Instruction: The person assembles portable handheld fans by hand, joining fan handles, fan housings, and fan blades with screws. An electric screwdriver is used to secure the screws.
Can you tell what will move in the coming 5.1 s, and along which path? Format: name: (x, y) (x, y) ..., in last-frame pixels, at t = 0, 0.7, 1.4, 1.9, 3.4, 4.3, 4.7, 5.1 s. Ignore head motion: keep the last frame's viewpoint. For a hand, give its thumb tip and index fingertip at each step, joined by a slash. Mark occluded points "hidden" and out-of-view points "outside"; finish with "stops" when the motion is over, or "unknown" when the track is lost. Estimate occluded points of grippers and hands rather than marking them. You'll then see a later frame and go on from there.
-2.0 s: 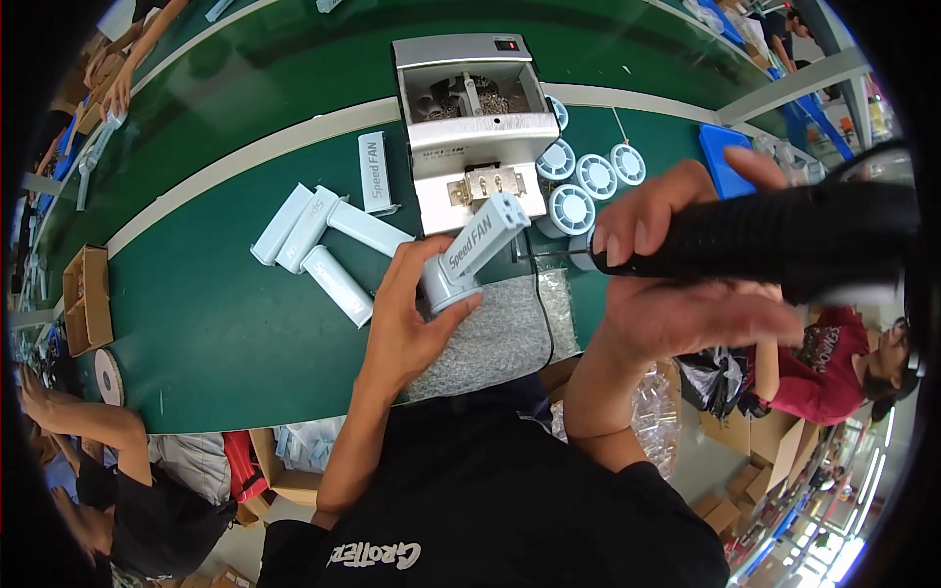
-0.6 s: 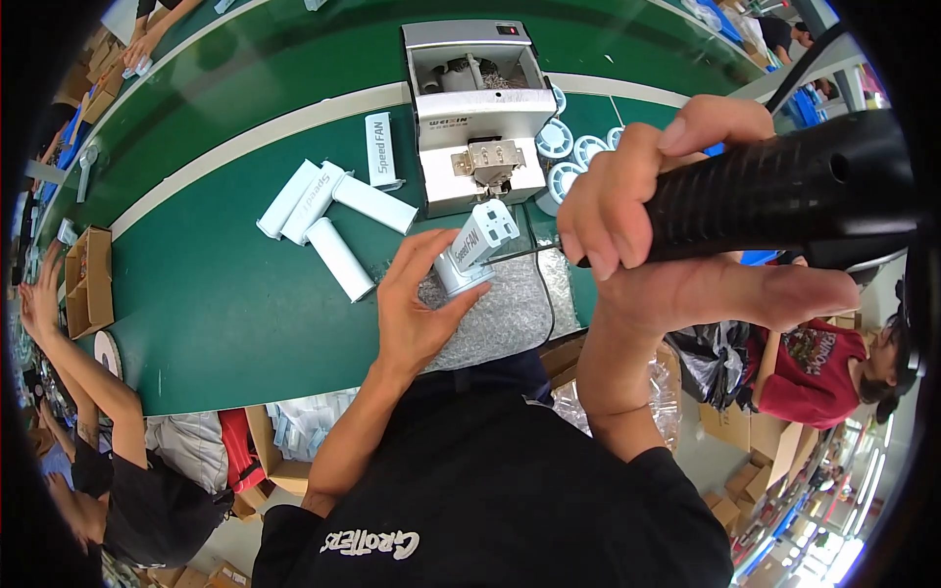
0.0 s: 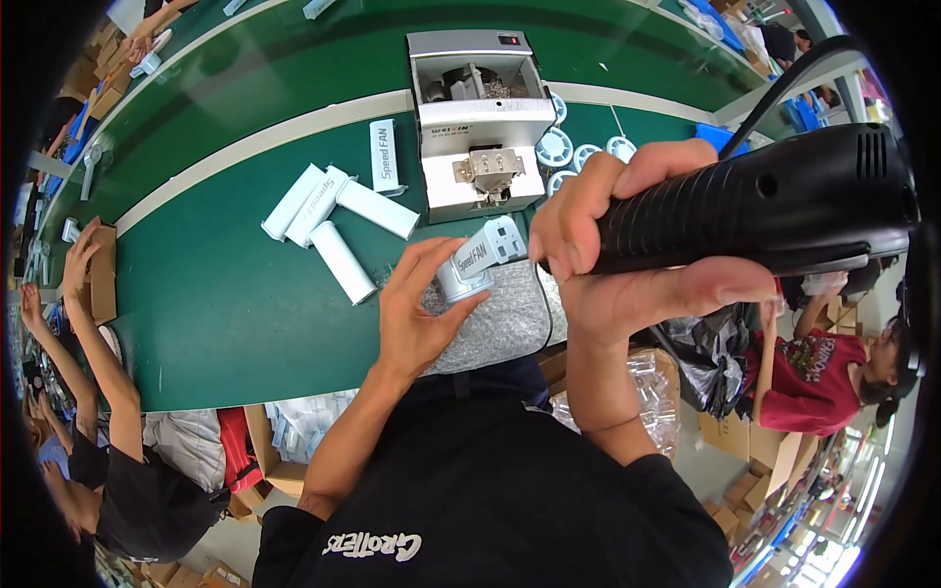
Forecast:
black electric screwdriver: (743, 206) (702, 74) (730, 190) (778, 210) (752, 195) (721, 166) (662, 165) (710, 186)
light blue assembled handheld fan: (476, 260) (457, 248) (460, 251) (458, 248) (462, 246) (394, 233) (350, 213) (323, 208)
left hand: (481, 294)/(464, 241) (467, 288)/(440, 235) (470, 288)/(451, 230) (466, 284)/(442, 231) (475, 282)/(450, 223) (430, 268)/(405, 225) (384, 242)/(352, 209) (353, 232)/(309, 197)
right hand: (785, 320)/(627, 161) (792, 182)/(567, 59) (762, 296)/(564, 184) (777, 338)/(537, 184) (747, 301)/(556, 170) (733, 245)/(591, 145) (659, 247)/(531, 165) (717, 266)/(593, 167)

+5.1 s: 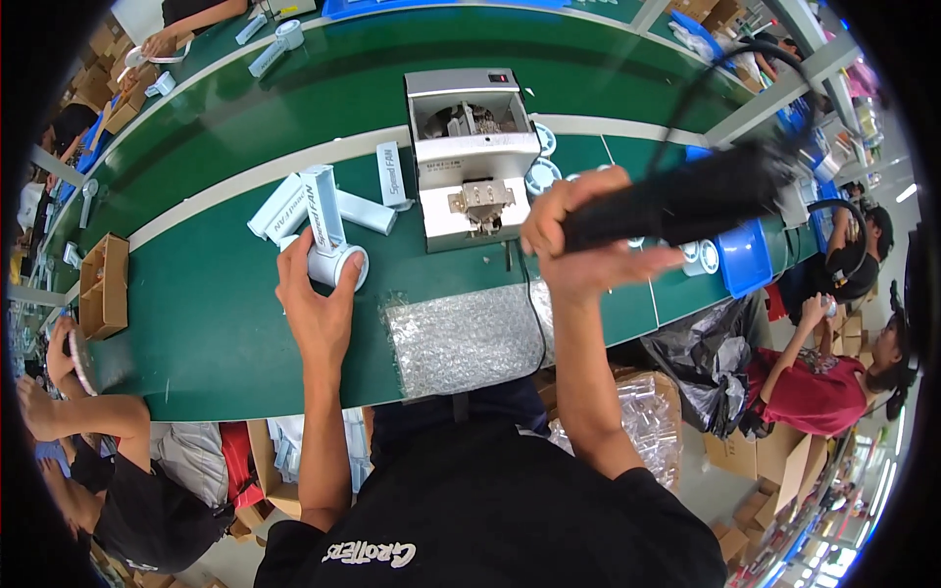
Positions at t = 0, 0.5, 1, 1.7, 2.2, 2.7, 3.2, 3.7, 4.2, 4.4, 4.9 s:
black electric screwdriver: (669, 203) (812, 177) (586, 125) stops
light blue assembled handheld fan: (331, 235) (379, 173) (241, 247) (226, 158) (224, 106) stops
light blue fan handle: (337, 287) (337, 287) (337, 287) (302, 302) (386, 325) (431, 326) (380, 301) (394, 290) (407, 313) (392, 320) (437, 306)
light blue round fan housing: (703, 257) (703, 257) (703, 257) (701, 257) (511, 397) (488, 339) (476, 345) (486, 342) (473, 323) (447, 332) (480, 327)
left hand: (358, 260)/(317, 226) (391, 206)/(395, 163) (253, 259)/(262, 200) (290, 291)/(277, 273) (420, 337)/(411, 324) (460, 332)/(442, 319) (384, 281)/(401, 269) (398, 273)/(396, 243) (417, 320)/(411, 280) (403, 324)/(401, 284) (432, 326)/(459, 301)
right hand: (694, 280)/(575, 196) (816, 268)/(740, 98) (617, 239)/(633, 188) (689, 262)/(716, 244) (514, 433)/(496, 392) (484, 329)/(495, 287) (458, 316)/(456, 297) (467, 316)/(469, 308) (470, 303)/(451, 287) (449, 312)/(432, 297) (473, 326)/(479, 296)

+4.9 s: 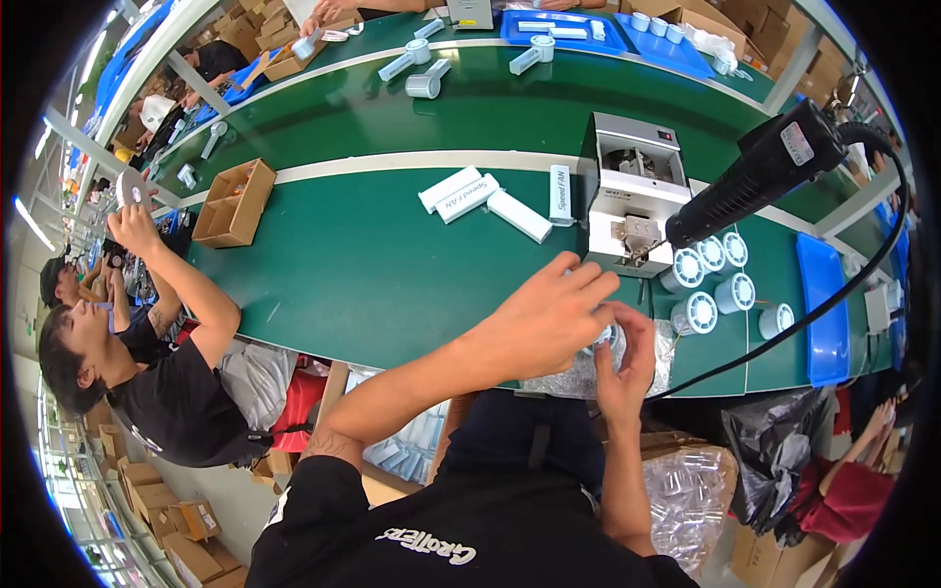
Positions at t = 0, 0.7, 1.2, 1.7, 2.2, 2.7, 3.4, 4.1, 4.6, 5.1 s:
black electric screwdriver: (757, 169) (757, 169) (757, 169) (757, 169) (757, 169) (811, 223) (719, 162) (784, 189) (777, 223) (771, 209)
light blue fan handle: (587, 304) (630, 306) (634, 330) (623, 351) (616, 349) (575, 276) (577, 282) (583, 277) (591, 282) (598, 285)
light blue round fan housing: (607, 341) (590, 331) (578, 334) (578, 336) (572, 342) (562, 310) (570, 309) stops
left hand: (572, 326)/(602, 309) (583, 354)/(562, 289) (586, 366)/(597, 308) (586, 369)/(584, 308) (586, 372)/(598, 321) (574, 326)/(561, 281) (585, 329)/(569, 284) (586, 328)/(569, 279) (590, 327)/(575, 276) (593, 330)/(581, 279)
right hand: (598, 342)/(613, 315) (606, 317)/(601, 291) (607, 334)/(614, 319) (597, 351)/(614, 326) (607, 368)/(619, 324) (804, 251)/(788, 213) (816, 223)/(716, 166) (836, 240)/(725, 186) (745, 244)/(677, 224) (770, 255)/(669, 229)

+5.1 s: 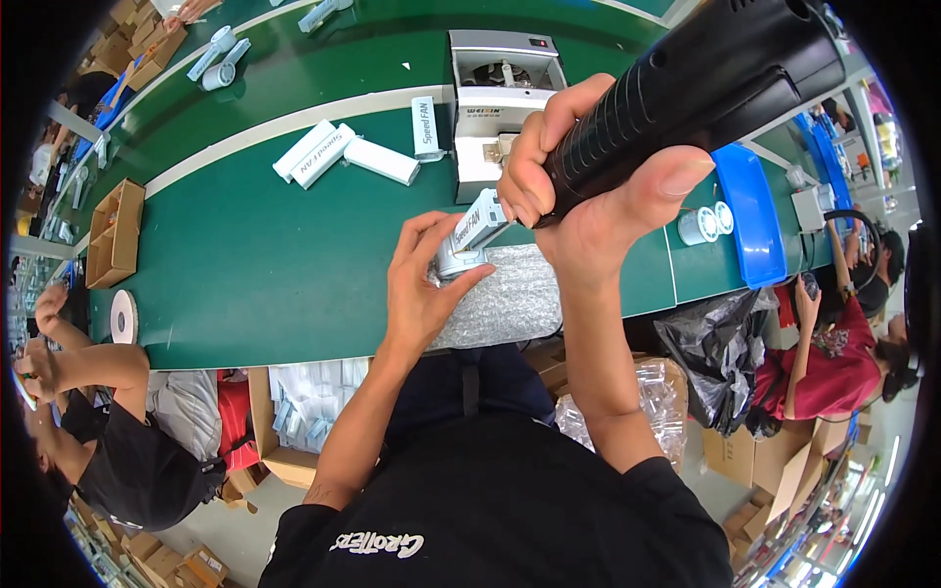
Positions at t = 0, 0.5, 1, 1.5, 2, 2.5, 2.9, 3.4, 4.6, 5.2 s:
black electric screwdriver: (684, 103) (637, 43) (720, 138) (701, 122) (712, 174) (713, 135) (710, 150) (729, 181) (690, 52) (730, 140)
light blue fan handle: (479, 222) (462, 213) (466, 213) (462, 212) (472, 227) (475, 216) (469, 221) (478, 220) (451, 221) (472, 217)
right hand: (697, 157)/(544, 141) (700, 38)/(579, 44) (800, 255)/(563, 116) (734, 239)/(530, 124) (728, 306)/(563, 167) (756, 263)/(556, 139) (676, 269)/(530, 162) (740, 307)/(569, 158) (713, 58)/(596, 63) (795, 250)/(586, 133)

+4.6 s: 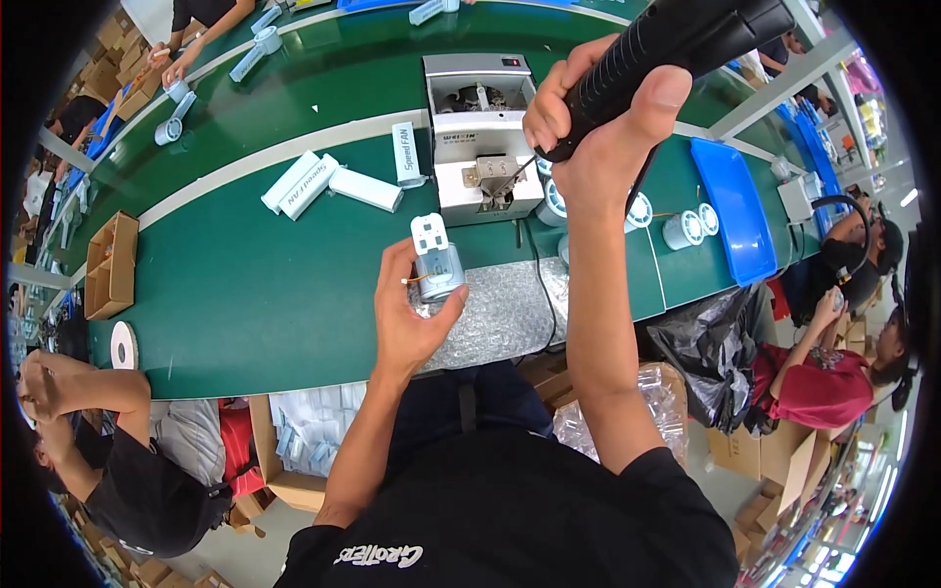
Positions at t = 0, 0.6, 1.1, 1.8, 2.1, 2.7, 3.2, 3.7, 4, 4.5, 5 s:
black electric screwdriver: (654, 59) (689, 147) (662, 148) (680, 134) (594, 99) stops
light blue fan handle: (431, 247) (441, 248) (424, 252) (223, 228) (224, 219) (227, 189) stops
light blue round fan housing: (440, 279) (442, 282) (436, 285) (274, 260) (221, 160) stops
light blue fan handle: (366, 188) (366, 188) (366, 188) (366, 188) (366, 188) (362, 216) (379, 252) (389, 252) (400, 241) (500, 271) (511, 269)
light blue round fan housing: (682, 229) (682, 229) (682, 229) (682, 229) (682, 229) (686, 245) hidden hidden hidden (492, 301) (480, 295)
left hand: (462, 289)/(435, 247) (466, 288)/(440, 240) (468, 290)/(443, 240) (272, 236)/(266, 226) (207, 200)/(219, 187) (359, 235)/(346, 208) (390, 240)/(401, 243) (406, 237)/(416, 240) (432, 237)/(426, 233) (505, 299)/(497, 251) (486, 305)/(462, 242)
right hand: (670, 64)/(560, 81) (762, 249)/(547, 155) (717, 253)/(492, 164) (675, 190)/(620, 140) (601, 360)/(578, 326) (699, 235)/(694, 225) (453, 310)/(456, 316) (425, 294)/(426, 292) (437, 276)/(435, 267) (484, 286)/(495, 240) (493, 285)/(497, 240)

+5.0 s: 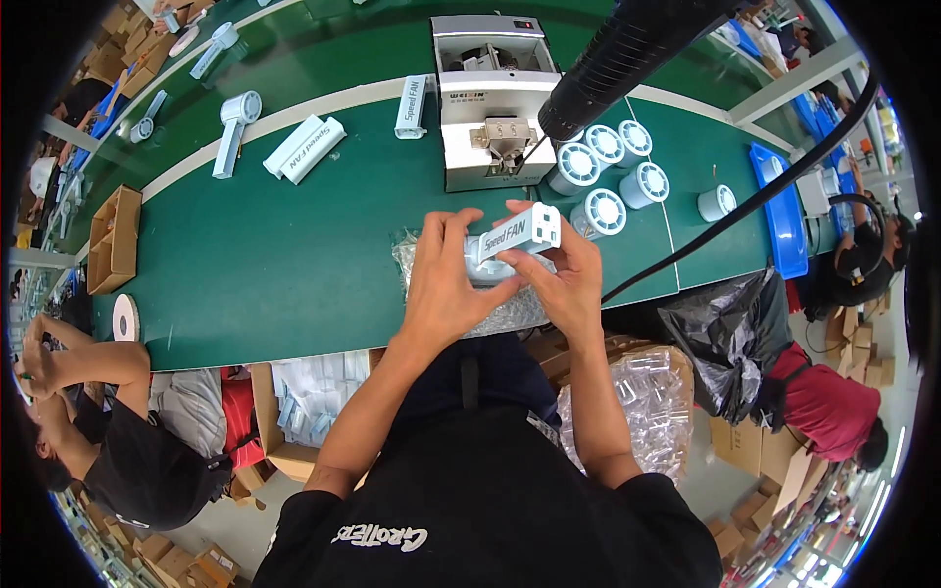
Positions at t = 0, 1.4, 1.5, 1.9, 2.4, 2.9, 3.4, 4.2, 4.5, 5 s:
black electric screwdriver: (617, 56) (767, 135) (757, 99) (602, 18) (744, 131) (717, 99) (647, 25) (728, 105) (721, 100) (718, 105)
light blue fan handle: (519, 235) (465, 206) (477, 205) (476, 203) (483, 205) (488, 208) (485, 208) (477, 201) (476, 200) (471, 206)
light blue round fan housing: (485, 262) (465, 245) stops
right hand: (500, 253)/(506, 206) (774, 162)/(674, 103) (793, 137)/(661, 79) outside/(563, 16) (816, 235)/(615, 121) (766, 199)/(545, 121) (752, 157)/(622, 44) (780, 217)/(548, 104) (768, 201)/(539, 110) (743, 214)/(528, 118)

